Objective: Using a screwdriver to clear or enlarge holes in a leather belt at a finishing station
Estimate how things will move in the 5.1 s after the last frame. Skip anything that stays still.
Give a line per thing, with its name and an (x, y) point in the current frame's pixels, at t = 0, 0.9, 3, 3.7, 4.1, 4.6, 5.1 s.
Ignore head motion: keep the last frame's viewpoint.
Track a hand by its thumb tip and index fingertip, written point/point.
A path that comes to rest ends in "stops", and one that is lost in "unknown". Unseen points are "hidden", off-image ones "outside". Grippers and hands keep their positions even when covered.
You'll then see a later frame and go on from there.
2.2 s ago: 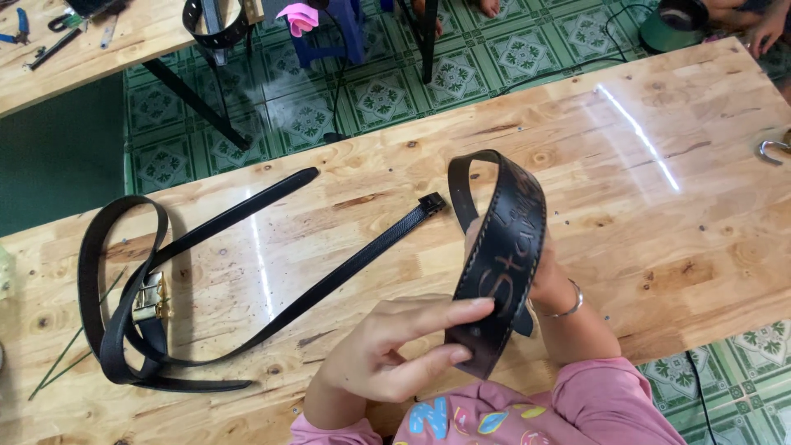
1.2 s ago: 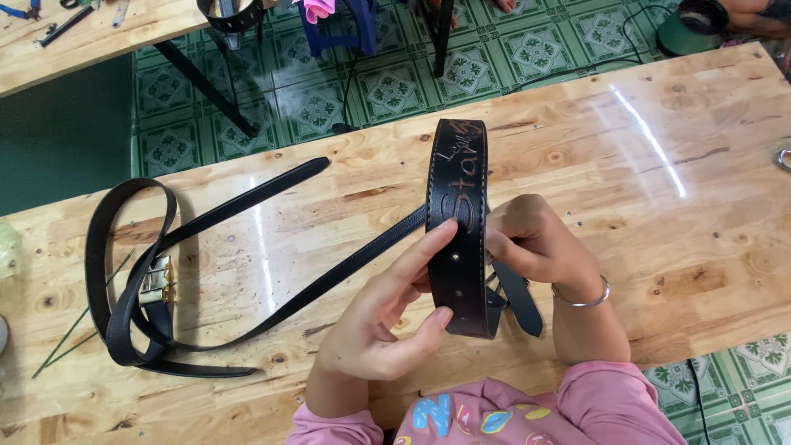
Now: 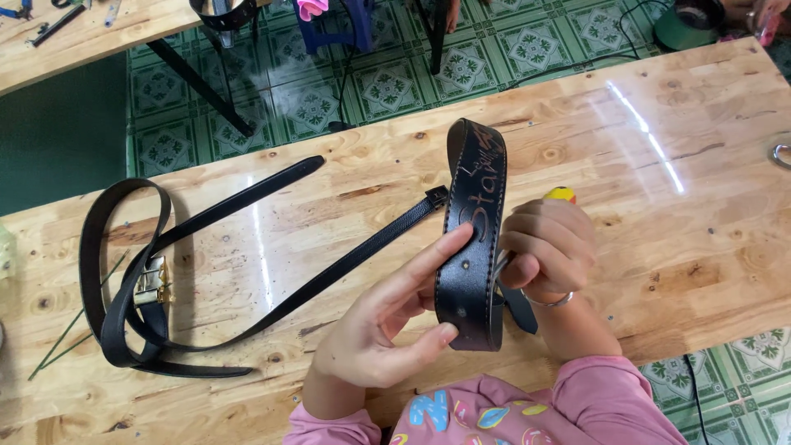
black leather belt with engraved lettering: (477, 210) (462, 215) (445, 196) (463, 209) (470, 217) (427, 197) (398, 182)
yellow and red screwdriver: (550, 204) hidden (487, 236) (507, 244) (518, 260) (503, 238) (489, 219)
left hand: (452, 333)/(460, 236) (439, 328)/(451, 237) (557, 431)/(586, 427) outside (390, 332)/(384, 310) (456, 302)/(434, 218) (424, 284)/(428, 235)
right hand: (528, 263)/(505, 246) (446, 257)/(456, 259) (476, 190)/(482, 230) (493, 197)/(514, 239) (507, 212)/(526, 255) (467, 196)/(482, 240) (452, 205)/(475, 238)

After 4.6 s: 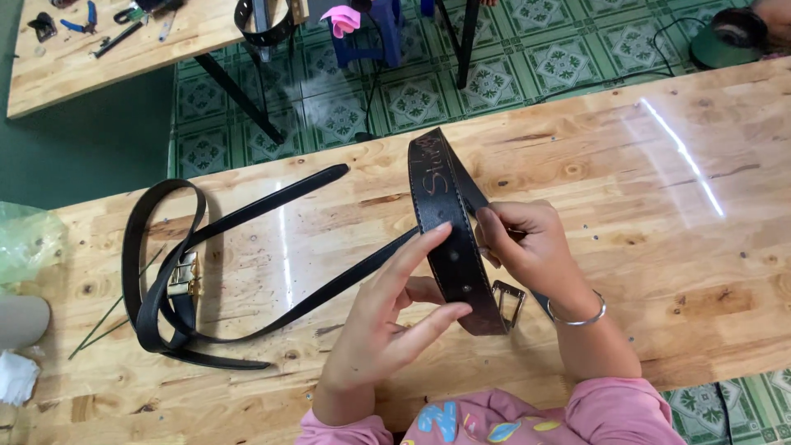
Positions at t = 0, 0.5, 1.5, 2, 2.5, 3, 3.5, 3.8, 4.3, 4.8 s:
black leather belt with engraved lettering: (440, 210) (414, 195) (440, 200) (415, 207) (398, 208) (383, 197) (389, 204) (396, 209) (419, 207) (387, 215)
yellow and red screwdriver: (513, 253) (501, 234) hidden hidden (479, 242) (443, 249) (447, 253) (453, 259) (458, 274) (472, 254)
left hand: (463, 311)/(445, 230) (433, 292)/(439, 246) (448, 304)/(456, 250) (432, 284)/(433, 263) (411, 281)/(410, 271) (385, 244)/(387, 238) (368, 262)/(363, 256) (414, 282)/(395, 243) (415, 303)/(411, 267) (369, 262)/(326, 264)
right hand: (480, 211)/(493, 254) (465, 218)/(487, 251) (465, 227)/(481, 248) (450, 227)/(471, 256) (445, 232)/(471, 255) (427, 226)/(462, 255) (432, 228)/(465, 254) (440, 230)/(471, 263) (444, 244)/(468, 276) (441, 236)/(464, 267)

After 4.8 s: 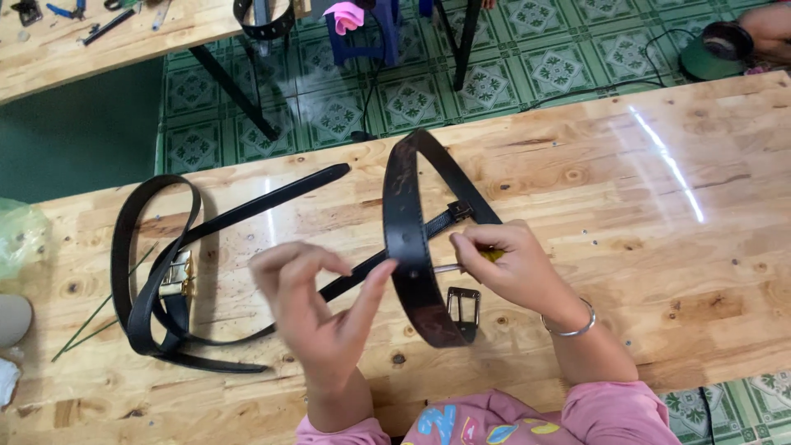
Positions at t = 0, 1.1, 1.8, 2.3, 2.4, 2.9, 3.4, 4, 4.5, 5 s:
black leather belt with engraved lettering: (403, 216) (407, 189) (414, 212) (476, 252) (477, 253) (443, 227) (420, 231) (422, 234) (432, 237) (437, 236)
yellow and red screwdriver: (486, 257) (476, 263) (470, 245) (487, 257) (491, 260) (510, 273) (520, 280) (503, 286) (486, 303) (483, 304)
left hand: (388, 265)/(345, 267) (457, 262)/(443, 203) (441, 323)/(440, 273) (426, 409)/(448, 359) (438, 414)/(460, 362) (469, 382)/(463, 305) (476, 362)/(449, 274) (471, 359)/(452, 277) (480, 366)/(461, 288) (473, 370)/(462, 294)
right hand: (455, 239)/(477, 271) (463, 225)/(460, 253) (439, 268)/(468, 248) (478, 316)/(468, 312) (474, 322)/(468, 312) (493, 293)/(508, 279) (496, 254)/(536, 276) (471, 289)/(507, 288) (478, 328)/(466, 319) (459, 323)/(455, 306)

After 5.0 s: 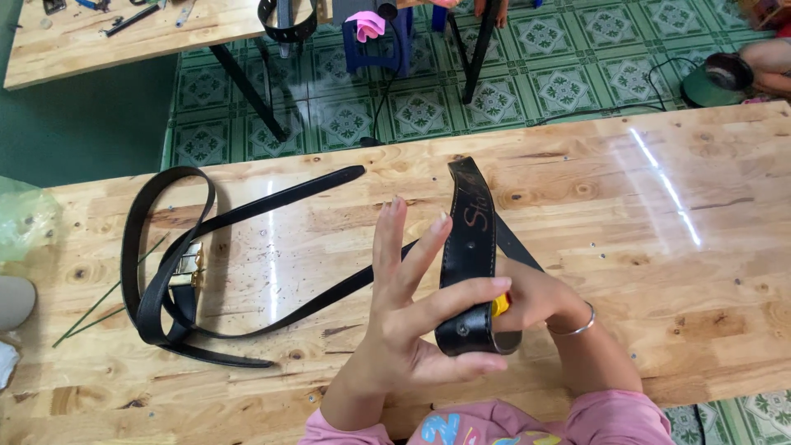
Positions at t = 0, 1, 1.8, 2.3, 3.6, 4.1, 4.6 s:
black leather belt with engraved lettering: (472, 229) (444, 183) (375, 184) (426, 198) (425, 205) (469, 218) (479, 219)
yellow and red screwdriver: (499, 304) (545, 253) (584, 243) (614, 234) (567, 174) (547, 201) (540, 214)
left hand: (503, 359)/(496, 285) (454, 254)/(454, 212) (365, 239)/(369, 213) (438, 285)/(436, 235) (440, 317)/(436, 244) (481, 331)/(493, 266) (489, 332)/(503, 269)
right hand: (475, 323)/(471, 305) (531, 241)/(580, 254) (563, 237)/(605, 250) (593, 257)/(605, 260) (614, 190)/(611, 155) (599, 152)/(566, 154) (583, 161)/(557, 163)

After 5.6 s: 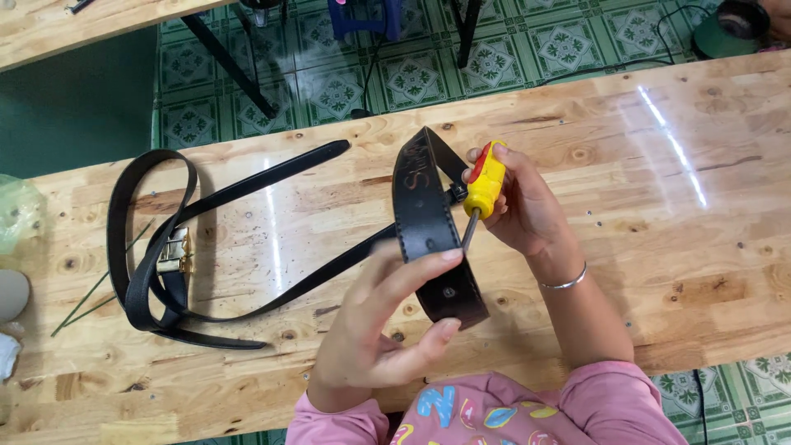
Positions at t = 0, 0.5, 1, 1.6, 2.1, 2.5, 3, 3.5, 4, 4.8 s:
black leather belt with engraved lettering: (421, 204) (418, 201) (417, 195) (401, 202) (396, 203) (389, 215) (418, 228) (410, 207) (400, 200) (405, 202)
yellow and red screwdriver: (481, 198) (473, 199) (469, 193) (557, 186) (548, 261) (475, 299) (510, 301) (530, 293) (522, 283) (534, 257)
left hand: (454, 321)/(450, 256) (448, 319)/(437, 283) (437, 299)/(427, 264) (406, 280)/(416, 266) (392, 284)/(407, 273) (400, 300)/(376, 299) (434, 340)/(429, 328) (439, 307)/(428, 273) (430, 282)/(401, 250) (420, 300)/(437, 269)
right hand: (494, 148)/(472, 157) (481, 152)/(461, 163) (479, 150)/(461, 159) (595, 116)/(593, 121) (512, 271)/(514, 254) (446, 317)/(443, 287) (481, 317)/(474, 306) (507, 334)/(463, 264) (507, 319)/(450, 251) (494, 272)/(469, 260)

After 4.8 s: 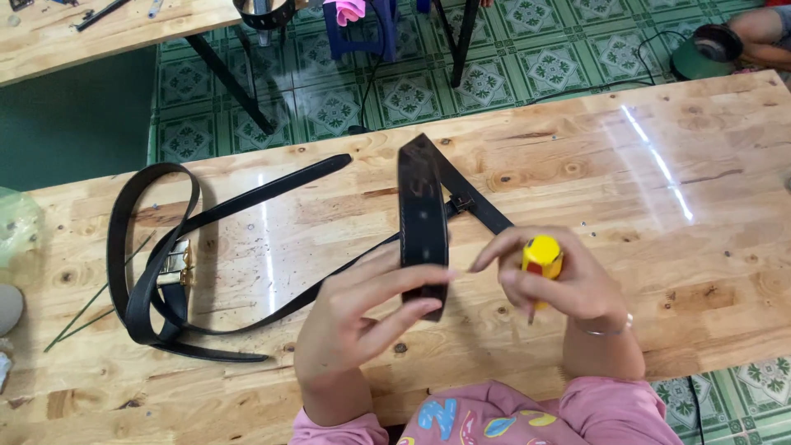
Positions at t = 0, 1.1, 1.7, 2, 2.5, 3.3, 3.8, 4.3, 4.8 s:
black leather belt with engraved lettering: (421, 210) (404, 213) (436, 217) (449, 224) (461, 231) (453, 228) (441, 235) (453, 243) (459, 245)
yellow and red screwdriver: (540, 263) (523, 203) (499, 212) (487, 205) (492, 216) (509, 214) (552, 203) (541, 211) (494, 210)
left hand: (437, 304)/(452, 273) (434, 307)/(424, 232) (462, 315)/(463, 244) (475, 324)/(471, 242) (477, 343)/(483, 254) (473, 335)/(475, 247) (466, 331)/(422, 214) (474, 335)/(455, 231) (474, 341)/(460, 243)
right hand: (503, 277)/(477, 267) (561, 157)/(538, 173) (511, 165)/(491, 189) (472, 182)/(460, 197) (486, 188)/(455, 216) (515, 170)/(498, 194) (592, 155)/(564, 172) (569, 160)/(547, 180) (490, 171)/(469, 187)

